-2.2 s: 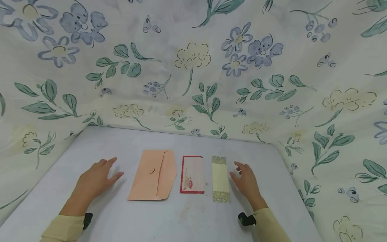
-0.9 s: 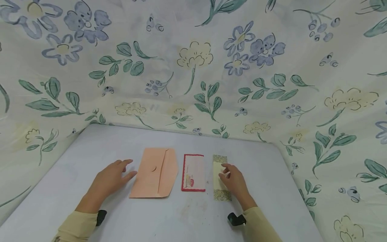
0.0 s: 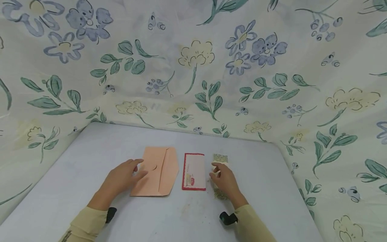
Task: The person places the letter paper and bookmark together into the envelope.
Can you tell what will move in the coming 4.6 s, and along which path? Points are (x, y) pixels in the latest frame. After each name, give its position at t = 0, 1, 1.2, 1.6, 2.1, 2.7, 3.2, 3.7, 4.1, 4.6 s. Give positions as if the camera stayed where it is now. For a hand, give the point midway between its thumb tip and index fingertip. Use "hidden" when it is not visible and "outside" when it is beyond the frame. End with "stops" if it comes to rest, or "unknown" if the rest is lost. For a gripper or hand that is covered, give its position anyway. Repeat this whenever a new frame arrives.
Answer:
left hand: (137, 166) (146, 167) (148, 169) (149, 171) (151, 171) (150, 169) (151, 169) (153, 168) (159, 171) (157, 170)
right hand: (201, 168) (191, 169) (189, 169) (184, 169) (180, 170) (175, 170) (170, 168) (168, 170) stops

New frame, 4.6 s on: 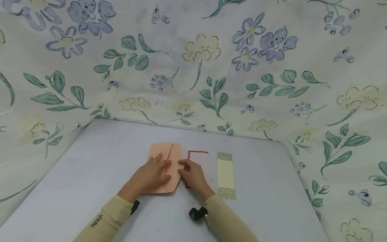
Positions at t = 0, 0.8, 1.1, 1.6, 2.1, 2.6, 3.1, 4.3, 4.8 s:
right hand: (170, 165) (171, 168) (172, 168) (172, 168) (172, 167) (177, 165) (185, 161) (196, 162) (195, 163)

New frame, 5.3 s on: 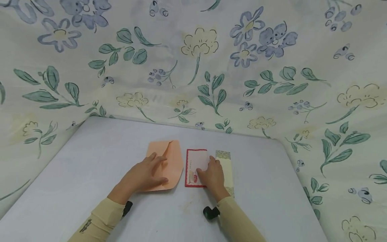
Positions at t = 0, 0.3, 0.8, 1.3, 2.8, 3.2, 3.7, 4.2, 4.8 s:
red-bordered letter paper: (197, 167) (196, 166) (191, 157) (190, 157) (193, 155) (192, 154) (190, 153) (188, 152) (184, 151)
right hand: (194, 162) (192, 162) (189, 161) (190, 160) (193, 158) (193, 156) (192, 155) (190, 154) (186, 154)

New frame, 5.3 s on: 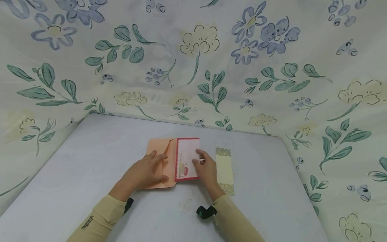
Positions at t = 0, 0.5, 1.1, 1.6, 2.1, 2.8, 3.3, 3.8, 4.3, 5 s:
red-bordered letter paper: (187, 159) (183, 161) (177, 162) (175, 163) (174, 162) (170, 162) (171, 162) (167, 163) stops
right hand: (185, 154) (180, 157) (174, 158) (171, 159) (171, 159) (166, 160) (165, 160) (161, 160) stops

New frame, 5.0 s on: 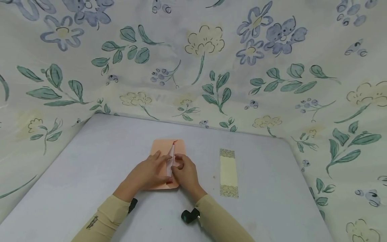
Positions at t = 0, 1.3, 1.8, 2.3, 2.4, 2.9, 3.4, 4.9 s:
right hand: (164, 160) (179, 159) (183, 160) (186, 158) (187, 158) (191, 157) (196, 160) (215, 163)

